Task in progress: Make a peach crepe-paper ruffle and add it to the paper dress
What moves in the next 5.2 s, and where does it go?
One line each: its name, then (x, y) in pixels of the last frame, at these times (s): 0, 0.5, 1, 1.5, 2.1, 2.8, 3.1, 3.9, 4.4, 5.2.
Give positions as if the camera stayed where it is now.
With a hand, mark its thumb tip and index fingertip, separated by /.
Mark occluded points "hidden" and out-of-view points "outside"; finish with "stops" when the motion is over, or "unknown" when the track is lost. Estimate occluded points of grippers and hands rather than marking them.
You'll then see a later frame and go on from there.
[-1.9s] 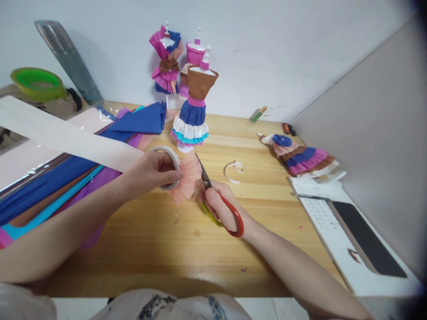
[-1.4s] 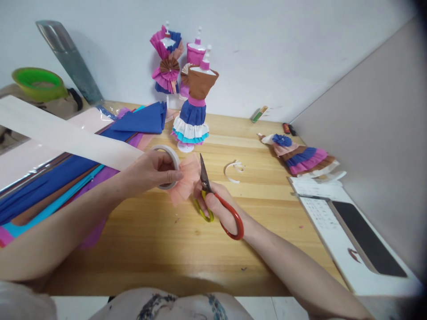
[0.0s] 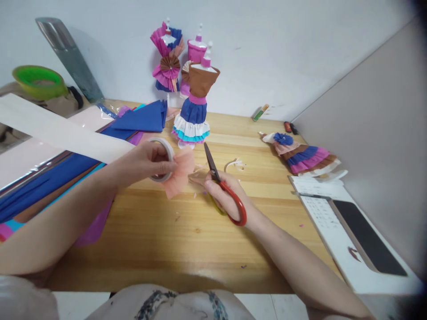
red and yellow handled scissors: (222, 190) (191, 236) (198, 213) (206, 195) (216, 189) (217, 187) (226, 180) (209, 199) (212, 195) (208, 200)
white tape roll: (159, 159) (144, 147) (146, 147) (151, 150) (178, 169) (179, 183) (168, 168) (171, 168) (164, 160) (159, 156)
peach crepe-paper ruffle: (181, 172) (163, 142) (161, 140) (171, 143) (192, 167) (194, 178) (185, 156) (186, 155) (181, 145) (176, 142)
left hand: (181, 168)/(170, 170) (159, 125)/(148, 145) (144, 127)/(145, 127) (161, 137)/(164, 131) (186, 166)/(182, 161) (197, 183)/(194, 187) (183, 156)/(173, 165) (170, 147)/(175, 153) (176, 147)/(168, 153) (173, 147)/(162, 151)
right hand: (200, 183)/(206, 192) (189, 241)/(181, 211) (189, 216)/(190, 202) (190, 190)/(192, 186) (193, 189)/(205, 172) (195, 186)/(206, 172) (208, 174)/(212, 164) (203, 193)/(186, 190) (209, 188)/(189, 184) (204, 193)/(184, 191)

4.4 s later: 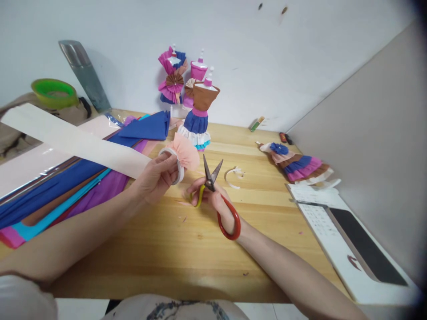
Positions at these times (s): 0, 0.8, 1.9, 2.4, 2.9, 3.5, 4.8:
peach crepe-paper ruffle: (186, 153) (182, 150) (187, 154) (187, 154) (188, 154) (191, 161) (189, 158)
left hand: (182, 155)/(174, 160) (179, 155)/(169, 157) (186, 161)/(176, 162) (186, 161)/(174, 163) (187, 161)/(176, 162) (190, 165)/(181, 166) (191, 167)/(176, 165)
right hand: (213, 193)/(193, 189) (208, 197)/(189, 195) (207, 198)/(194, 198) (207, 197)/(197, 201) (204, 192)/(199, 205) (206, 194)/(196, 201) (204, 196)/(199, 202)

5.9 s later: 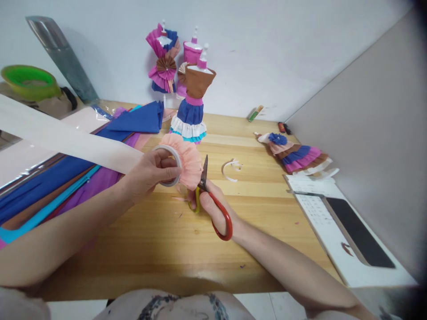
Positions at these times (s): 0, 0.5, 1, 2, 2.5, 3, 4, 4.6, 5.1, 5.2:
white tape roll: (167, 165) (166, 164) (164, 164) (164, 164) (164, 164) (162, 163) (169, 175) (169, 173) (165, 167) (164, 165)
peach crepe-paper ruffle: (187, 159) (187, 156) (186, 157) (185, 157) (185, 156) (183, 154) (189, 170) (189, 169) (185, 160) (184, 159)
left hand: (187, 177)/(182, 162) (185, 175)/(178, 163) (184, 176)/(178, 163) (184, 174)/(177, 164) (184, 175)/(177, 164) (185, 173)/(177, 162) (188, 178)/(174, 176) (188, 180)/(176, 175) (182, 177)/(177, 168) (181, 177)/(177, 168)
right hand: (201, 194)/(187, 197) (201, 196)/(184, 193) (200, 194)/(193, 198) (199, 194)/(193, 196) (199, 192)/(196, 198) (201, 186)/(197, 193) (192, 190)/(191, 186) (190, 189)/(192, 190) (196, 186)/(200, 195) (197, 185)/(201, 194)

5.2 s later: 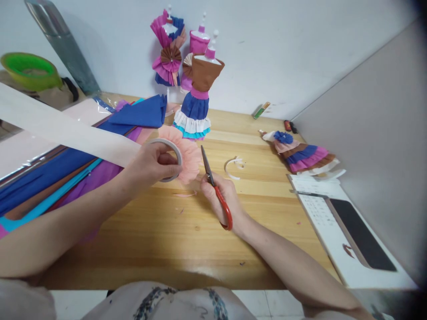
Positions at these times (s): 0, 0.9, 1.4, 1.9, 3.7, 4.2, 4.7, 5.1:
peach crepe-paper ruffle: (187, 154) (191, 163) (191, 163) (188, 155) stops
left hand: (184, 172)/(179, 163) (187, 178)/(181, 168) (187, 177)/(181, 170) (185, 175)/(180, 166) (181, 171)/(185, 173) (177, 167)/(181, 169) stops
right hand: (200, 181)/(204, 191) (193, 186)/(199, 184) (194, 185)/(201, 187) (208, 177)/(202, 183) (211, 182)/(207, 191) (208, 186)/(203, 186) stops

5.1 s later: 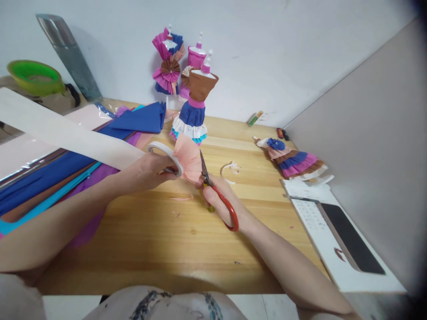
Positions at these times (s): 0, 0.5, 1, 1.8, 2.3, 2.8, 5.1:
red and yellow handled scissors: (214, 195) (214, 194) (214, 195) (216, 190) (190, 230) (190, 233) (197, 231)
white tape roll: (165, 160) (165, 159) (165, 159) (161, 155) (131, 117) (134, 122) (147, 136)
peach crepe-paper ruffle: (189, 158) (189, 157) (188, 157) (185, 152) (159, 103) (160, 110) (173, 126)
peach paper trimmings: (181, 198) (181, 198) (181, 198) (181, 198) (181, 198) (181, 198) (231, 170)
left hand: (174, 171)/(178, 175) (174, 170)/(177, 175) (173, 171)/(177, 176) (171, 167)/(172, 171) (158, 143)/(151, 135) (159, 149)/(158, 138) (168, 158)/(166, 152)
right hand: (203, 188)/(199, 191) (203, 188)/(198, 192) (202, 188)/(198, 192) (199, 181)/(201, 192) (189, 235)/(181, 204) (200, 236)/(185, 215) (233, 164)/(232, 170)

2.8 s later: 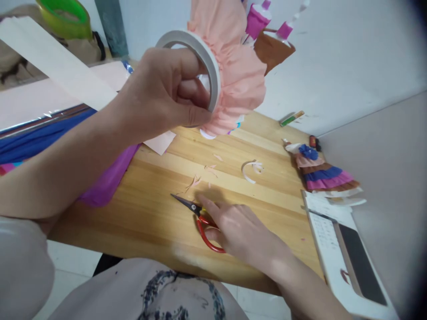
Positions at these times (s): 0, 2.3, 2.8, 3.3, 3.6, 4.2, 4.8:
white tape roll: (189, 76) (195, 101) (195, 120) (197, 135) (202, 161) (211, 180) (221, 200)
peach crepe-paper ruffle: (231, 64) (230, 95) (222, 116) (226, 136) (229, 167) (225, 187) (222, 208)
peach paper trimmings: (199, 180) (255, 166) (253, 165) (252, 165) (252, 165) (252, 165) hidden
left hand: (205, 121)/(213, 105) (212, 135)/(211, 127) (211, 147)/(206, 138) (214, 162)/(208, 151) (213, 186)/(214, 175) unknown
right hand: (212, 224)/(199, 200) (261, 160)/(257, 166) (257, 163)/(255, 164) (268, 156)/(259, 159) (271, 151)/(265, 162) (258, 158)/(260, 164) (244, 203)/(221, 196)

